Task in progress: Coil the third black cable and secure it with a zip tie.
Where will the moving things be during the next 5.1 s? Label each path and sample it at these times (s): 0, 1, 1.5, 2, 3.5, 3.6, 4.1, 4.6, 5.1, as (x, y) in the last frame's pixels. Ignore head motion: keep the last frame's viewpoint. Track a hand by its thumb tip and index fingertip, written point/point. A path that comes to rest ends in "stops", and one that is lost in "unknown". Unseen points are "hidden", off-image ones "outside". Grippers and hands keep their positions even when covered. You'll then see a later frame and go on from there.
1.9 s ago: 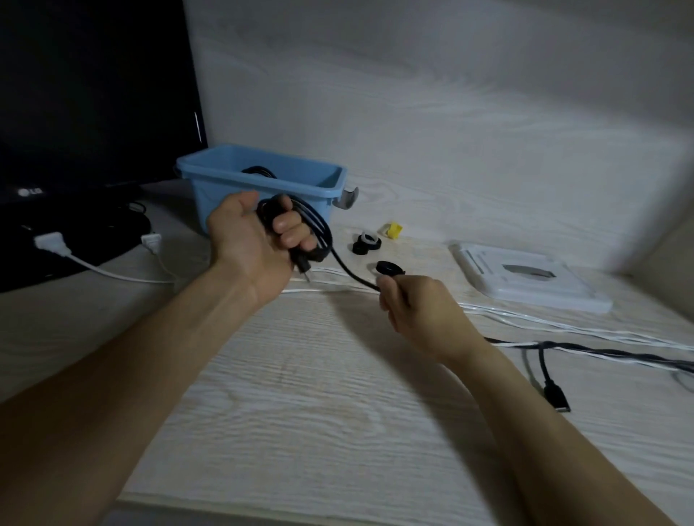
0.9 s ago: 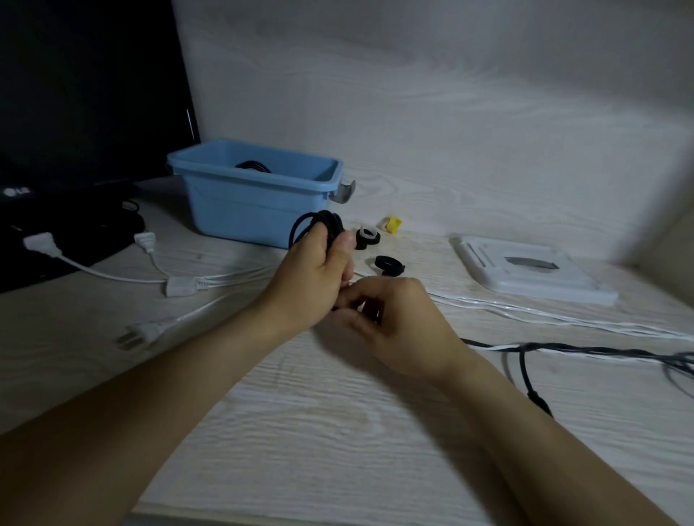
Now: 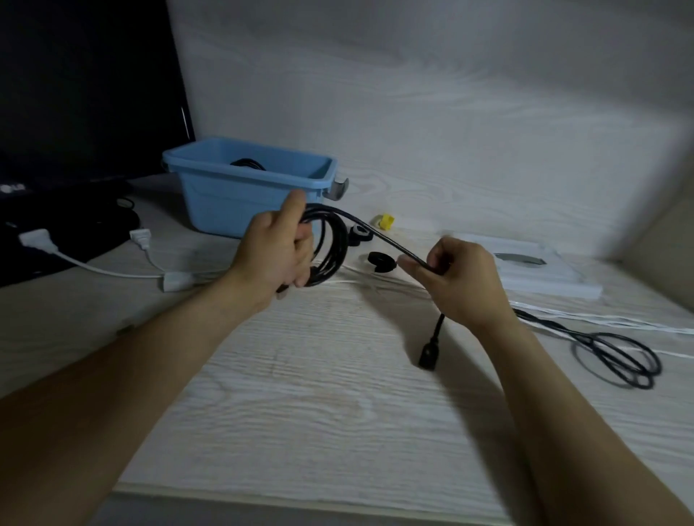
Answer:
black USB extension cable: (325, 244) (258, 222) (348, 284) (321, 234) (314, 240) (313, 240) (268, 206) (238, 198) (217, 192)
white power cord: (407, 291) (399, 326) (378, 342) (387, 359) (405, 359) (404, 355) (415, 328) (409, 326) (497, 257)
left hand: (303, 189)/(294, 240) (207, 177)/(237, 214) (347, 214)/(322, 271) (275, 178)/(271, 220) (342, 267)/(305, 269) (336, 253)/(298, 264) (290, 199)/(268, 220) (256, 185)/(245, 208) (232, 178)/(229, 200)
right hand: (399, 256)/(436, 272) (431, 263)/(431, 256) (366, 252)/(360, 257) (380, 247)/(378, 273) (398, 276)/(415, 301) (391, 286)/(411, 301) (479, 276)/(465, 251) (461, 253)/(448, 271) (540, 268)/(536, 260)

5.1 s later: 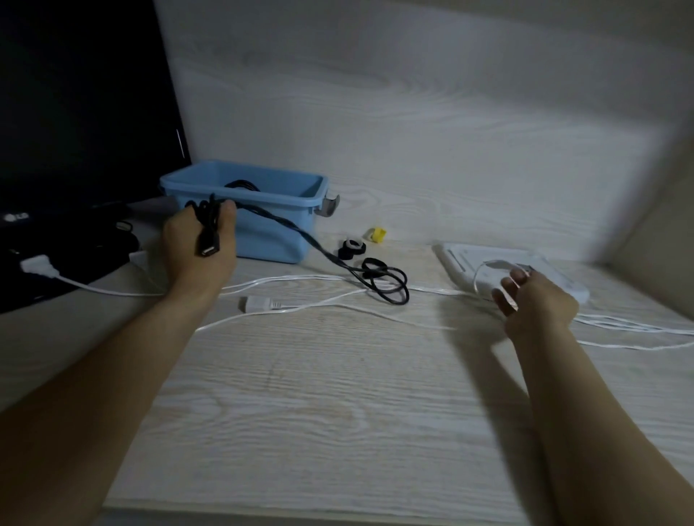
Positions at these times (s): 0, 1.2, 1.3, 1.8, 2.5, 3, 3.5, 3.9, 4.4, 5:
black USB extension cable: (213, 215) (308, 237) (303, 234) (260, 226) (249, 189) (278, 196) (292, 196) (242, 104) (208, 172) (257, 235)
white power cord: (486, 266) (465, 404) stops
left hand: (227, 201)/(224, 221) (333, 240)/(311, 255) (327, 235)/(305, 250) (282, 220)/(268, 237) (276, 192)/(250, 212) (146, 177)/(124, 200) (320, 197)/(296, 222) (274, 87)/(267, 120) (224, 156)/(209, 178) (272, 196)/(265, 220)
right hand: (526, 275)/(521, 268) (473, 229)/(447, 243) (490, 230)/(464, 244) (469, 231)/(469, 255) (522, 209)/(517, 230) outside (452, 263)/(447, 236) (477, 219)/(482, 244) (660, 204)/(664, 221) (668, 205)/(668, 199)

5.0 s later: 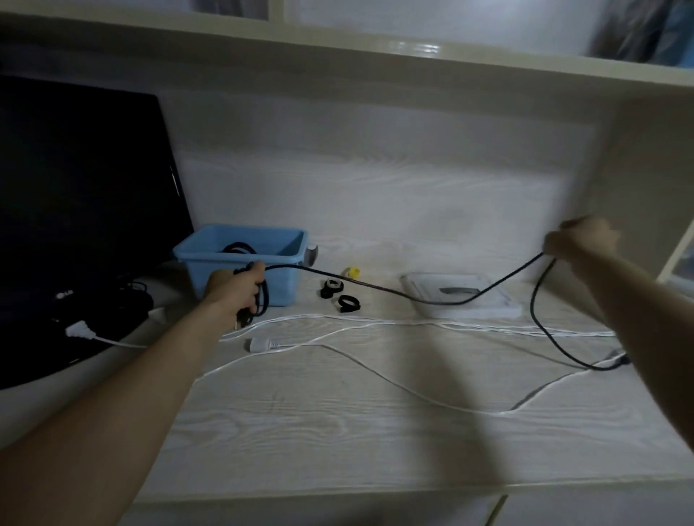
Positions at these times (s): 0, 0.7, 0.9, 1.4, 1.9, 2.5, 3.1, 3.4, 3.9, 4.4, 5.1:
black USB extension cable: (256, 293) (327, 334) (338, 336) (327, 319) (338, 319) (300, 299) (261, 295) (271, 288) (328, 326) (334, 333) (321, 319)
left hand: (265, 262)/(261, 280) (331, 296)/(310, 319) (333, 299)/(317, 322) (312, 284)/(303, 311) (324, 293)/(328, 309) (271, 282)/(274, 304) (233, 272)/(249, 281) (278, 271)/(283, 284) (334, 290)/(329, 339) (332, 295)/(324, 319) (307, 280)/(299, 304)
right hand: (550, 248)/(552, 242) (344, 301)/(348, 299) (345, 313)/(352, 300) (347, 297)/(328, 310) (349, 295)/(347, 308) (341, 301)/(334, 312) (330, 342)/(328, 346) (311, 355)/(311, 364) (328, 328)/(348, 316) (339, 296)/(331, 313) (342, 296)/(331, 304)

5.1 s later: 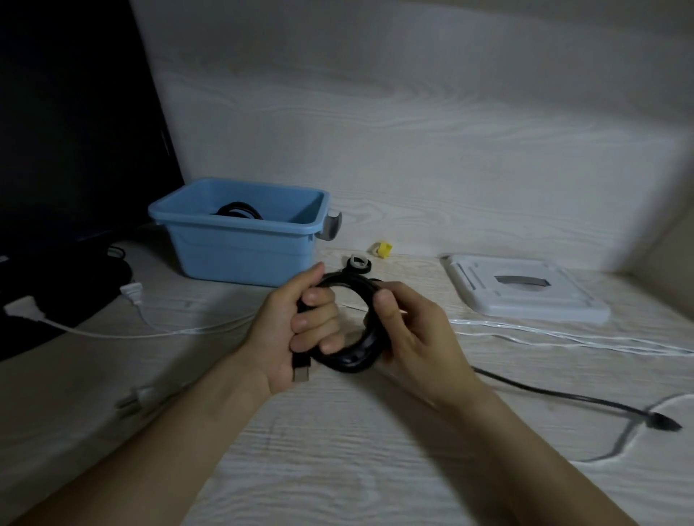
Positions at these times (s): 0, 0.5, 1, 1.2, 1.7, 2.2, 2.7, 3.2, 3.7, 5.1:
black USB extension cable: (345, 322) (273, 275) (317, 287) (305, 283) (297, 282) (288, 276) (339, 290) (351, 351) (318, 299) (336, 295)
left hand: (326, 262)/(312, 298) (230, 242)/(234, 270) (284, 234)/(274, 277) (272, 233)/(263, 272) (260, 236)/(255, 272) (273, 239)/(277, 250) (367, 297)/(362, 311) (376, 320)/(347, 358) (291, 243)/(287, 288) (366, 314)/(362, 328)
right hand: (377, 290)/(359, 300) (397, 307)/(399, 316) (370, 329)/(382, 271) (419, 328)/(400, 263) (457, 264)/(439, 266) (370, 358)/(368, 375) (351, 342)/(340, 334) (372, 316)/(372, 318) (411, 275)/(399, 301) (352, 351)/(356, 343)

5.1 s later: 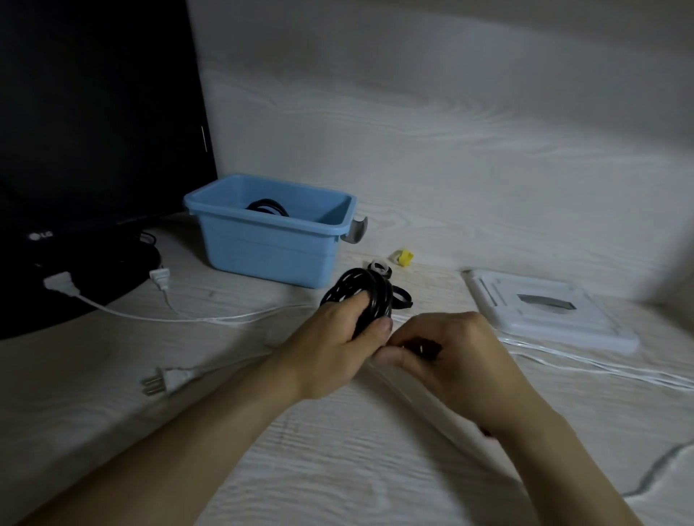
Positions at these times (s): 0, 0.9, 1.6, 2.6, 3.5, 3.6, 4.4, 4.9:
black USB extension cable: (361, 297) (390, 372) (327, 313) (349, 320) (358, 332) (356, 332) (365, 347) (375, 343)
small black hook-and-loop cable tie: (369, 279) (369, 279) (369, 279) (360, 294) (363, 319) (356, 314) (360, 328) (379, 308)
left hand: (390, 319)/(383, 332) (379, 320)/(406, 343) (306, 279)/(292, 294) (322, 260)/(339, 303) (329, 269)/(336, 321) (331, 267)/(347, 325) (339, 269)/(378, 336) (371, 293)/(381, 332)
right hand: (374, 353)/(378, 347) (395, 319)/(377, 309) (395, 288)/(390, 280) (373, 286)/(359, 305) (369, 326)/(351, 324) (355, 327)/(345, 333) (359, 330)/(372, 315) (387, 305)/(402, 296)

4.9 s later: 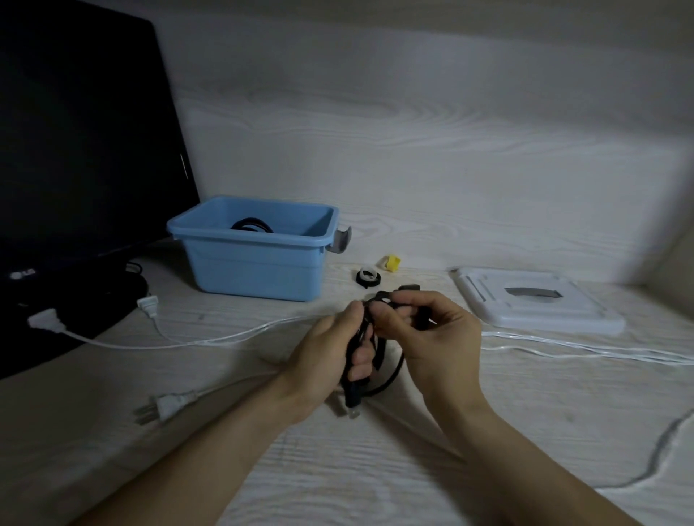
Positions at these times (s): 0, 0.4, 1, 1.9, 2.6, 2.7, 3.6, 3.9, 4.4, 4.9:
black USB extension cable: (367, 347) (358, 331) (356, 336) (349, 368) stops
left hand: (358, 298)/(372, 336) (363, 296)/(387, 306) (343, 288)/(366, 320) (359, 331)/(355, 355) (354, 323)/(356, 347) (345, 317)/(355, 346) (348, 321)/(349, 311) (351, 318)/(355, 310) (341, 327)/(347, 329) (350, 315)/(363, 309)
right hand: (375, 308)/(388, 299) (381, 307)/(393, 301) (360, 321)/(357, 308) (353, 327)/(354, 323) (354, 322)/(360, 322) (353, 322)/(361, 323) (360, 313)/(368, 316) (358, 317)/(361, 319) (351, 324)/(356, 323) (360, 313)/(371, 318)

